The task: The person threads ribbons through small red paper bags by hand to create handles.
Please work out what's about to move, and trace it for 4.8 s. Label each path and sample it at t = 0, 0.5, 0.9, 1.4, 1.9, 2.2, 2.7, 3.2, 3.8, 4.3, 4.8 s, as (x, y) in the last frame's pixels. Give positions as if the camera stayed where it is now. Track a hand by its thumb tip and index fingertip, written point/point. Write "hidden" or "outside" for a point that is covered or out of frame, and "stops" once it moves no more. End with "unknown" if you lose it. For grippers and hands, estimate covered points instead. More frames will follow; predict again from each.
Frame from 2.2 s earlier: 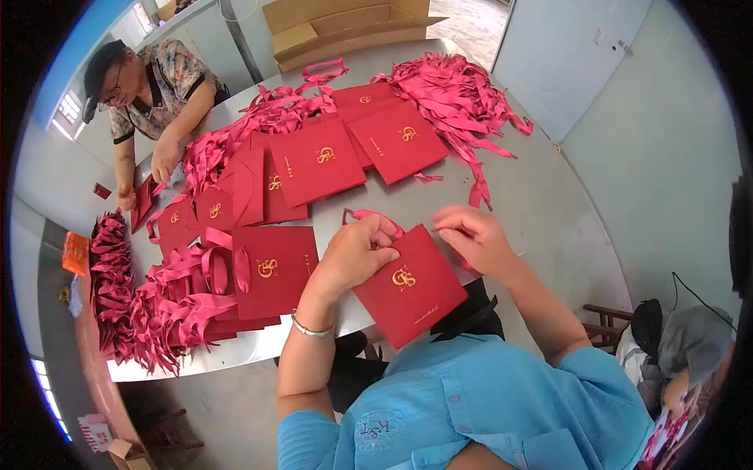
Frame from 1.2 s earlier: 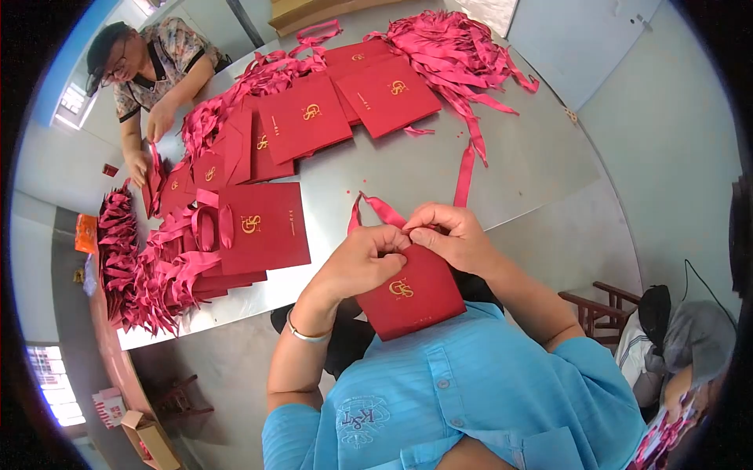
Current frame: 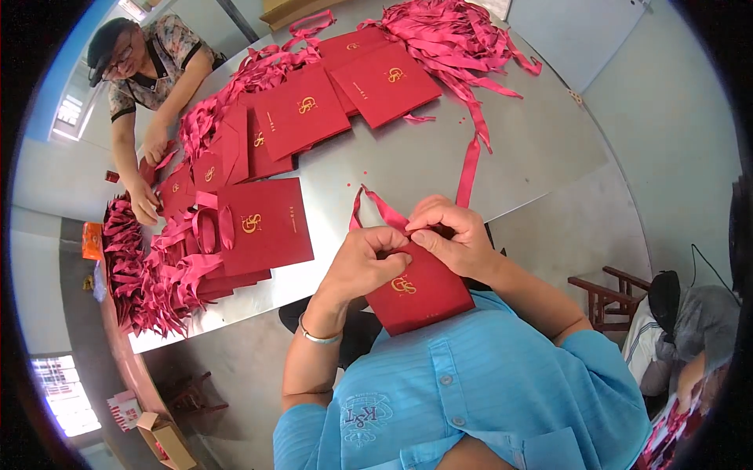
small red paper bag with gold logo: (418, 287) (417, 282) (416, 287) (418, 288) (418, 287) (419, 287) (400, 255) (398, 266) (390, 258) (385, 249) (410, 255)
pink satin ribbon: (467, 176) (468, 169) (467, 171) (469, 175) (469, 172) (471, 175) (460, 176) (443, 196) (437, 204) (430, 202) (455, 266)
left hand: (406, 262)/(407, 257) (404, 262)/(408, 255) (404, 261)/(410, 250) (404, 269)/(413, 260) (405, 267)/(411, 253) (403, 275)/(413, 254) (410, 288)/(411, 284) (407, 323)/(411, 311) (396, 317)/(395, 305) (399, 305)/(403, 293) (396, 281)/(403, 265)
right hand: (413, 236)/(412, 227) (436, 229)/(433, 223) (422, 242)/(419, 235) (416, 247)/(413, 241) (423, 243)/(421, 236) (418, 246)/(415, 239) (455, 265)/(455, 265) (479, 335)/(466, 343) (457, 307)/(444, 317) (454, 294)/(433, 297) (442, 246)/(433, 252)

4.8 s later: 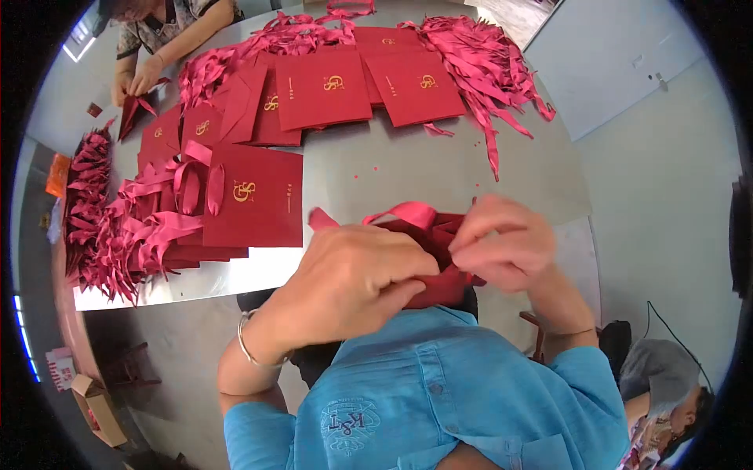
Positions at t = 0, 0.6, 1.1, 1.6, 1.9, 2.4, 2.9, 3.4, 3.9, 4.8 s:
small red paper bag with gold logo: (429, 258) (414, 297) (413, 295) (408, 295) (405, 289) (404, 289) (395, 292) (401, 290) (411, 289) (416, 300)
pink satin ribbon: (475, 277) (486, 226) (491, 226) (491, 233) (503, 224) (416, 256) (421, 233) (416, 237) (439, 254) (438, 265)
left hand: (405, 283)/(421, 268) (399, 283)/(407, 260) (398, 276)/(403, 253) (402, 270)/(404, 259) (396, 262)/(392, 259) (396, 264)/(405, 252) (399, 257)/(405, 246) (401, 249)/(407, 240) (409, 253)/(403, 240) (413, 268)/(407, 258)
right hand: (462, 256)/(458, 260) (416, 247)/(415, 240) (415, 242)/(415, 235) (411, 243)/(411, 236) (431, 234)/(431, 226) (430, 259)/(430, 259) (426, 257)/(434, 264) (424, 248)/(426, 242) (417, 225)/(402, 223) (396, 228)/(389, 207)

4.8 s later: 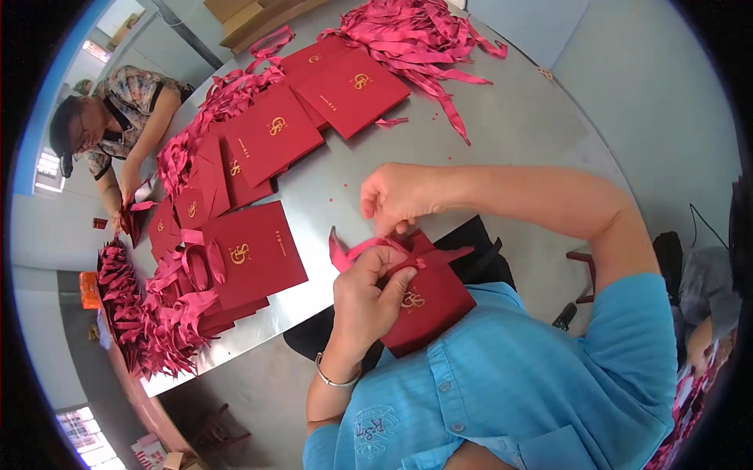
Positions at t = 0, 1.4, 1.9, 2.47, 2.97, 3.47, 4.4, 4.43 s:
pink satin ribbon: (438, 256) (390, 217) (418, 244) (399, 214) (399, 211) (396, 210) (402, 214) (403, 212)
left hand: (412, 270)/(402, 262) (410, 260)/(399, 249) (410, 254)/(399, 241) (410, 254)/(401, 242) (411, 254)/(401, 242) (411, 253)/(400, 242) (410, 247)/(401, 236) (412, 248)/(403, 236)
right hand: (383, 238)/(373, 219) (376, 196)/(379, 194) (378, 222)/(387, 210) (385, 189)/(391, 190) (377, 175)/(387, 173) (371, 171)/(385, 177) stops

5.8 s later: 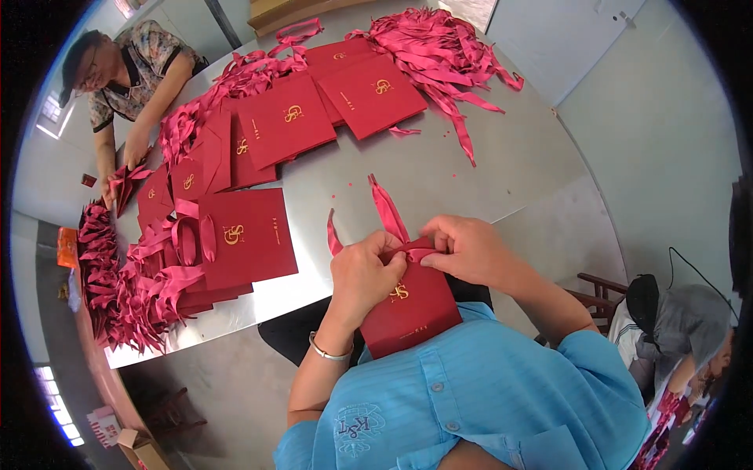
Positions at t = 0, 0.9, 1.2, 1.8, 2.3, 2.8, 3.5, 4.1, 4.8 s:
small red paper bag with gold logo: (408, 301) (407, 296) (409, 288) (410, 290) (413, 286) (403, 287) (393, 292) (391, 294) (380, 299)
pink satin ribbon: (406, 244) (400, 225) (436, 256) (433, 241) (410, 265) (387, 220) (378, 224) (360, 218) (352, 215)
left hand: (401, 254)/(394, 246) (409, 250)/(400, 242) (407, 248)/(399, 240) (410, 248)/(402, 241) (410, 245)/(402, 237) (395, 248)/(396, 235) (363, 267)/(361, 253) (356, 266)/(363, 249) (339, 273)/(344, 268)
right hand: (430, 259)/(428, 236) (429, 256)/(422, 244) (456, 270)/(442, 255) (484, 237)/(462, 228) (433, 268)/(429, 265) (414, 235)/(411, 231) (407, 245)/(404, 240) (378, 263)/(372, 257) (368, 260)/(363, 254)

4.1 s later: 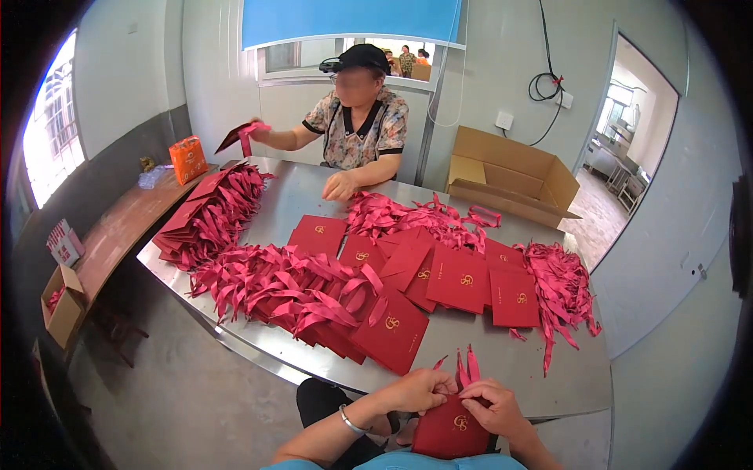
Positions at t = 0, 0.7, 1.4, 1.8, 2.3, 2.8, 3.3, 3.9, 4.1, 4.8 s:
left hand: (442, 399)/(453, 392) (433, 396)/(439, 395) (426, 396)/(441, 392) (425, 401)/(440, 395) (429, 411)/(440, 405) (430, 413)/(441, 406) (434, 413)/(436, 411) (440, 406)/(436, 409) (441, 401)/(437, 409) (441, 400)/(442, 406)

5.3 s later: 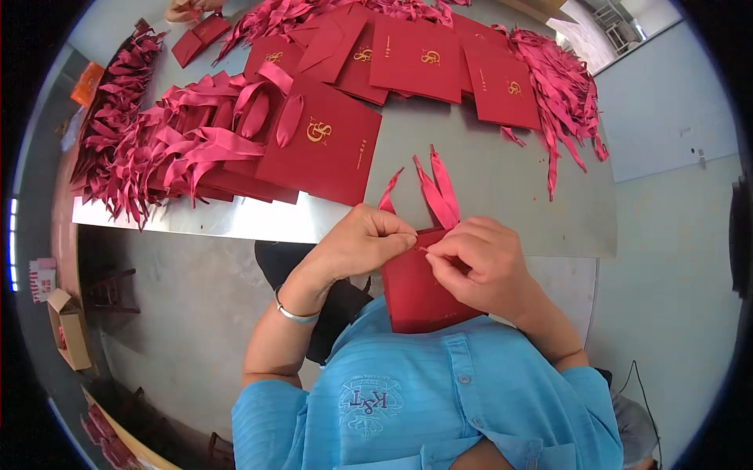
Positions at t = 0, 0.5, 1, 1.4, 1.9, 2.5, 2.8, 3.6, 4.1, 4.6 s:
small red paper bag with gold logo: (426, 286) (426, 288) (425, 287) (425, 287) (423, 289) (426, 293) (432, 288) (438, 283) (442, 290) (448, 294)
pink satin ribbon: (446, 192) (447, 194) (445, 195) (445, 195) (448, 196) (477, 243) (457, 198) (469, 256) (474, 277) (431, 261)
left hand: (411, 240)/(417, 244) (414, 242)/(417, 246) (413, 241)/(418, 246) (413, 241)/(418, 243) (410, 240)/(415, 247) (405, 241)/(399, 251) (407, 237)/(413, 237) (417, 252)/(424, 241) (412, 261)/(414, 252) (409, 271)/(417, 260)
right hand: (439, 252)/(446, 254) (430, 256)/(440, 258) (434, 253)/(440, 257) (433, 252)/(439, 255) (424, 250)/(430, 253) (415, 253)/(424, 255) (423, 252)/(433, 247) (421, 227)/(402, 220) (430, 255)/(399, 239) (417, 169)/(418, 156)

